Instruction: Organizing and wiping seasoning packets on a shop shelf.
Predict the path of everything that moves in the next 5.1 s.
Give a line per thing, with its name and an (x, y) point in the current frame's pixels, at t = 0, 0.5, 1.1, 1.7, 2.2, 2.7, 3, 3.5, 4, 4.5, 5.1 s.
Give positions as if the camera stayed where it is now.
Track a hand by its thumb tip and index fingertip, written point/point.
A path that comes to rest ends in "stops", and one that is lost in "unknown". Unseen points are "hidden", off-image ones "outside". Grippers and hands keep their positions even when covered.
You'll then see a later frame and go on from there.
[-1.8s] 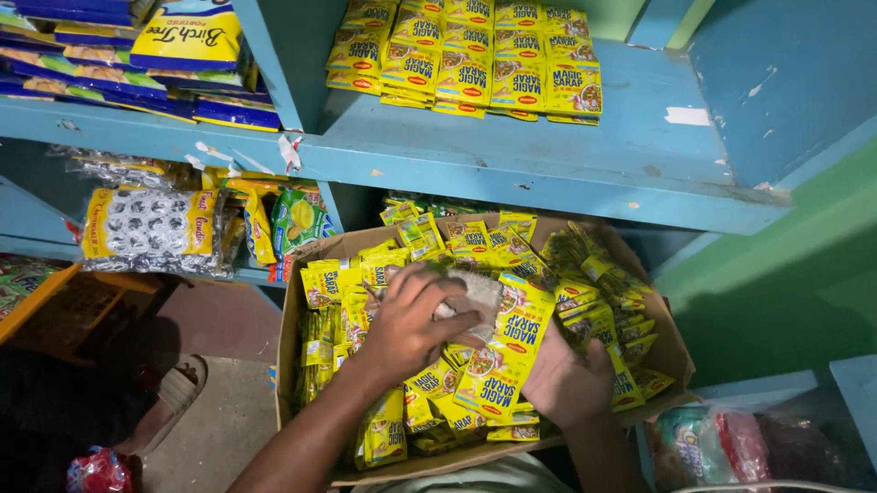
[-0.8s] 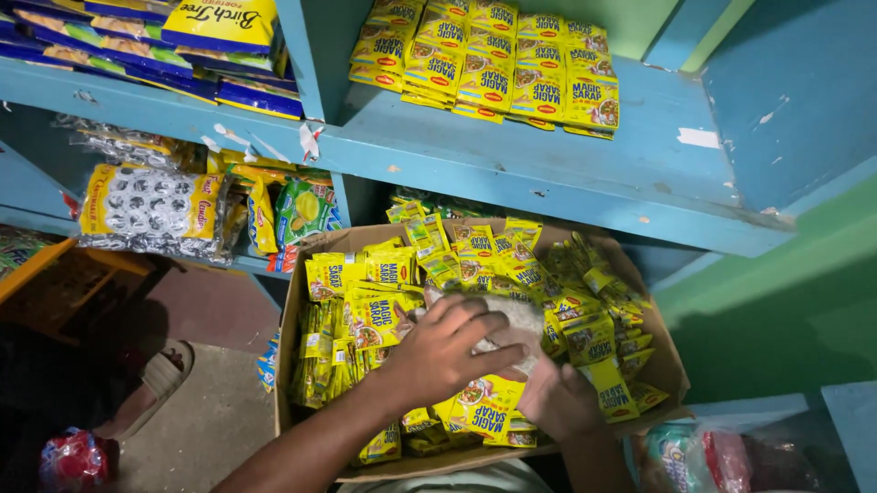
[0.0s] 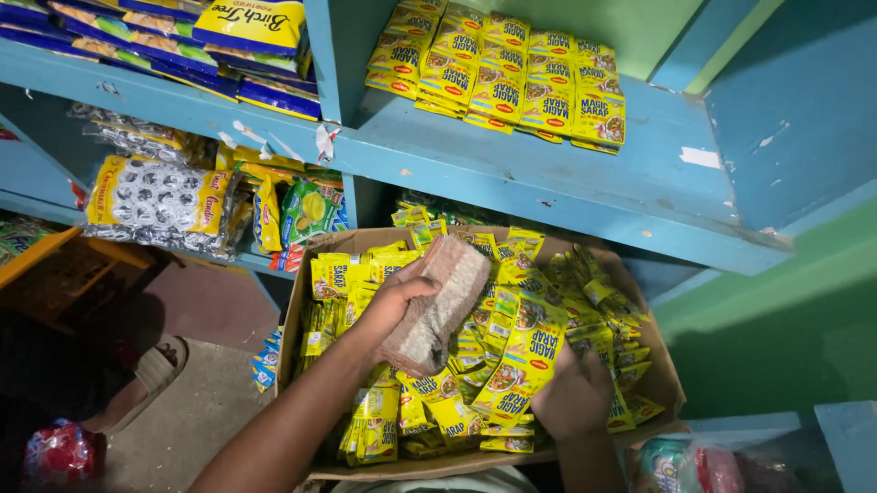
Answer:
folded grey-brown wiping cloth: (438, 304) (459, 342) (460, 329) (461, 321) (455, 315) (456, 324) (471, 362) (459, 345) (446, 308) (496, 342) (493, 348)
strip of yellow Magic Sarap seasoning packets: (521, 359) (515, 360) (520, 359) (515, 366) (523, 368) (526, 367) (517, 358) (518, 354) (516, 369) (516, 358) (506, 371)
left hand: (431, 292)/(447, 261) (477, 325)/(488, 301) (461, 345)/(482, 282) (455, 295)/(467, 271) (446, 285)/(463, 271) (455, 304)/(470, 289) (479, 351)/(480, 351) (459, 325)/(476, 319) (441, 284)/(450, 262) (494, 369)/(510, 345) (503, 375)/(519, 342)
right hand: (592, 358)/(535, 321) (584, 368)/(526, 318) (601, 370)/(527, 317) (597, 378)/(526, 328) (579, 346)/(525, 312) (559, 358)/(538, 326) (541, 353)/(541, 315) (532, 408)/(527, 394) (600, 396)/(534, 332) (595, 381)/(537, 325) (602, 400)/(551, 316)

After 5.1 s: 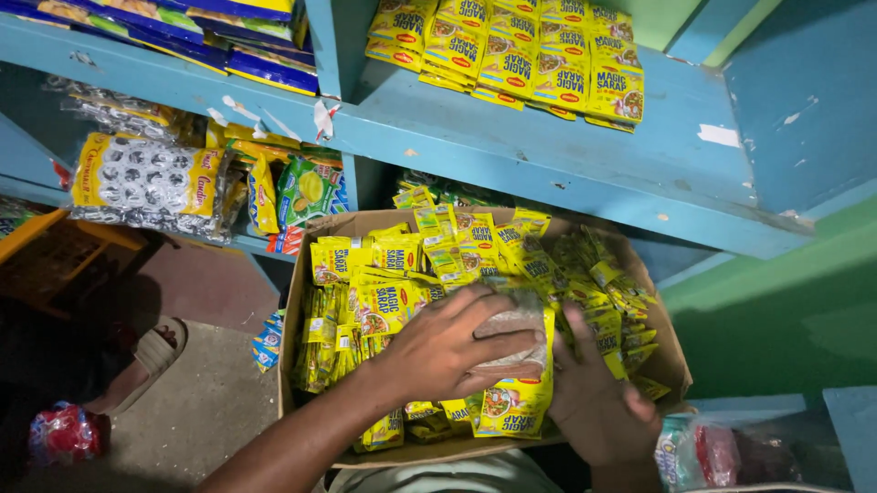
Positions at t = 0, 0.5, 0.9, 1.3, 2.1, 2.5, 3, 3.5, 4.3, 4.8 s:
folded grey-brown wiping cloth: (504, 342) (492, 340) (485, 334) (489, 342) (494, 351) (469, 311) (474, 320) (482, 341) (444, 330) (431, 336)
strip of yellow Magic Sarap seasoning packets: (518, 367) (533, 362) (533, 357) (494, 359) (507, 357) (518, 360) (501, 368) (523, 348) (510, 320) (494, 353)
left hand: (514, 370)/(532, 336) (502, 373)/(531, 342) (499, 364)/(522, 333) (500, 383)/(531, 348) (515, 391)/(524, 368) (491, 347)/(501, 323) (497, 351)/(509, 329) (499, 371)/(514, 359) (437, 316)/(468, 290) (414, 328)/(439, 304)
right hand: (621, 400)/(565, 309) (640, 392)/(580, 301) (637, 396)/(584, 299) (580, 382)/(539, 309) (607, 379)/(558, 304) (621, 388)/(573, 304) (598, 391)/(547, 313) (632, 385)/(587, 292) (540, 389)/(530, 329) outside/(509, 455)

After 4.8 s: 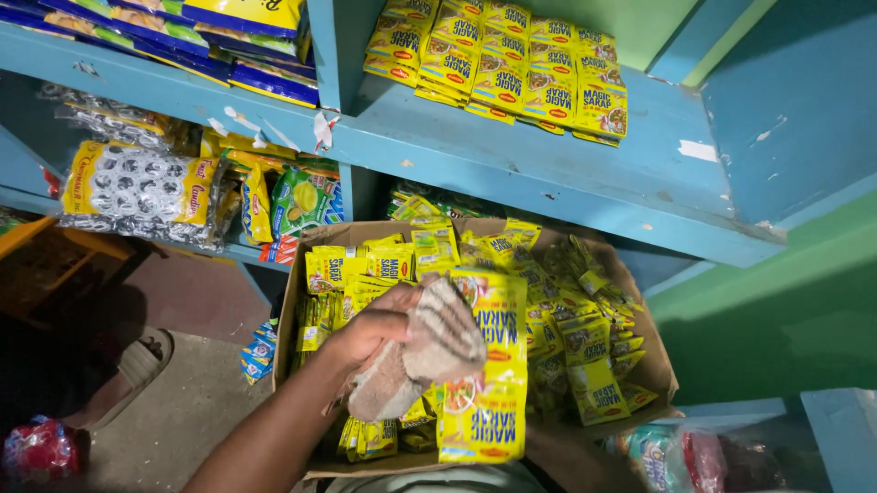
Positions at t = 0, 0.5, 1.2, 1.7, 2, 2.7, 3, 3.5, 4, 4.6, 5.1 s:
folded grey-brown wiping cloth: (425, 345) (436, 340) (492, 340) (481, 350) (477, 342) (485, 348) (477, 330) (484, 352) (478, 342) (482, 347) (486, 347)
strip of yellow Magic Sarap seasoning packets: (485, 363) (488, 374) (490, 390) (490, 390) (504, 390) (489, 390) (511, 388) (495, 393) (519, 387) (504, 392) (502, 392)
left hand: (409, 337)/(432, 314) (424, 337)/(454, 329) (488, 353)/(513, 344) (493, 374)/(520, 346) (485, 363)/(515, 337) (492, 367)/(528, 354) (487, 354)/(515, 325) (497, 376)/(527, 355) (487, 371)/(513, 354) (499, 372)/(520, 360) (495, 369)/(518, 356)
right hand: outside/(499, 466) outside/(479, 459) (546, 378)/(546, 391) (577, 362)/(522, 344) (601, 361)/(532, 331) (564, 377)/(516, 356) (613, 374)/(540, 329) (578, 378)/(530, 350) (618, 372)/(558, 325) (600, 372)/(537, 324) (585, 374)/(537, 330)

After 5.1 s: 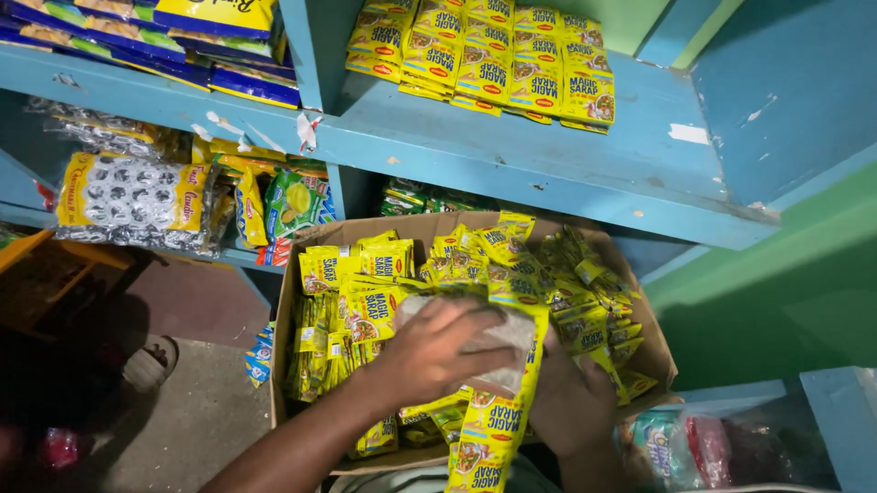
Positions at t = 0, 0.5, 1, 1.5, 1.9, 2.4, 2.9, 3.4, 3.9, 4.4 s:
folded grey-brown wiping cloth: (482, 342) (440, 327) (454, 338) (445, 298) (484, 353) (475, 323) (472, 316) (470, 315) (478, 336) (476, 340)
strip of yellow Magic Sarap seasoning packets: (502, 386) (517, 382) (501, 379) (497, 365) (496, 369) (497, 367) (496, 365) (499, 360) (488, 366) (487, 365)
left hand: (493, 365)/(516, 350) (437, 321)/(456, 306) (445, 339)/(458, 330) (438, 298)/(450, 260) (464, 372)/(501, 359) (486, 352)/(499, 326) (467, 337)/(492, 314) (467, 334)/(490, 314) (481, 352)/(511, 346) (481, 361)/(504, 347)
right hand: (585, 364)/(535, 322) (606, 360)/(565, 321) (561, 369)/(526, 326) (560, 349)/(508, 309) (550, 340)/(511, 313) (567, 349)/(507, 309) (574, 348)/(509, 301) (588, 347)/(525, 305) (573, 352)/(526, 313) (569, 360)/(510, 312)

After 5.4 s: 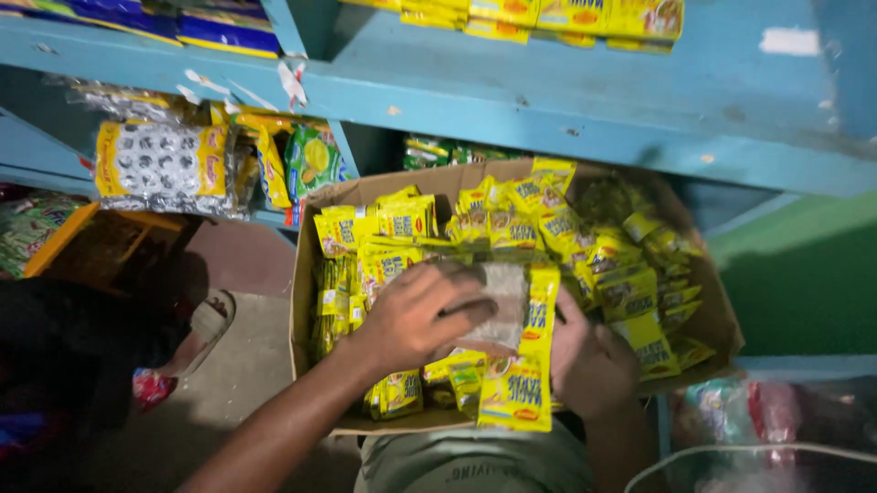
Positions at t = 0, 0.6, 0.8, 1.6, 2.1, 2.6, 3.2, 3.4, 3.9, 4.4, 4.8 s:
folded grey-brown wiping cloth: (486, 307) (483, 303) (491, 318) (514, 328) (502, 328) (485, 313) (511, 331) (509, 334) (508, 344) (477, 270) (521, 313)
left hand: (474, 319)/(487, 303) (476, 318)/(484, 304) (496, 327)/(501, 320) (518, 391)/(536, 336) (507, 349)/(482, 297) (488, 323)/(474, 293) (516, 375)/(520, 332) (526, 380)/(528, 328) (507, 356)/(504, 296) (463, 291)/(447, 254) (521, 355)/(540, 322)
right hand: (597, 337)/(538, 281) (634, 348)/(560, 278) (610, 357)/(545, 300) (614, 357)/(542, 286) (614, 358)/(544, 286) (613, 360)/(545, 289) (611, 361)/(548, 286) (612, 362)/(545, 287) (614, 361)/(550, 285) (628, 373)/(555, 282) (615, 366)/(541, 284)

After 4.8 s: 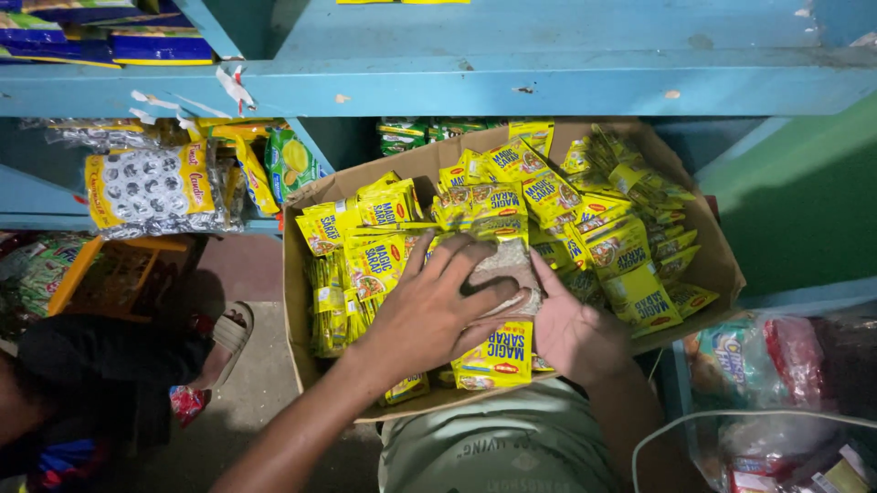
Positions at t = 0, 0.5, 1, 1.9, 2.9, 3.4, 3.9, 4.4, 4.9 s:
folded grey-brown wiping cloth: (493, 279) (496, 278) (489, 281) (497, 274) (424, 301) (442, 301) (464, 302) (470, 310) (471, 319)
strip of yellow Magic Sarap seasoning packets: (496, 304) (509, 304) (504, 309) (505, 310) (476, 291) (513, 291) (489, 297) stops
left hand: (500, 322)/(513, 286) (492, 316)/(512, 289) (471, 306)/(509, 291) (489, 305)/(513, 287) (457, 291)/(454, 241) (468, 300)/(468, 245) (467, 334)/(496, 302) (471, 341)/(502, 316) (480, 355)/(508, 324)
right hand: (589, 319)/(515, 247) (593, 320)/(519, 253) (585, 327)/(510, 253) (606, 301)/(532, 242) (532, 315)/(534, 216) (521, 329)/(512, 288) (551, 315)/(489, 278) (546, 318)/(491, 282) (556, 326)/(492, 291)

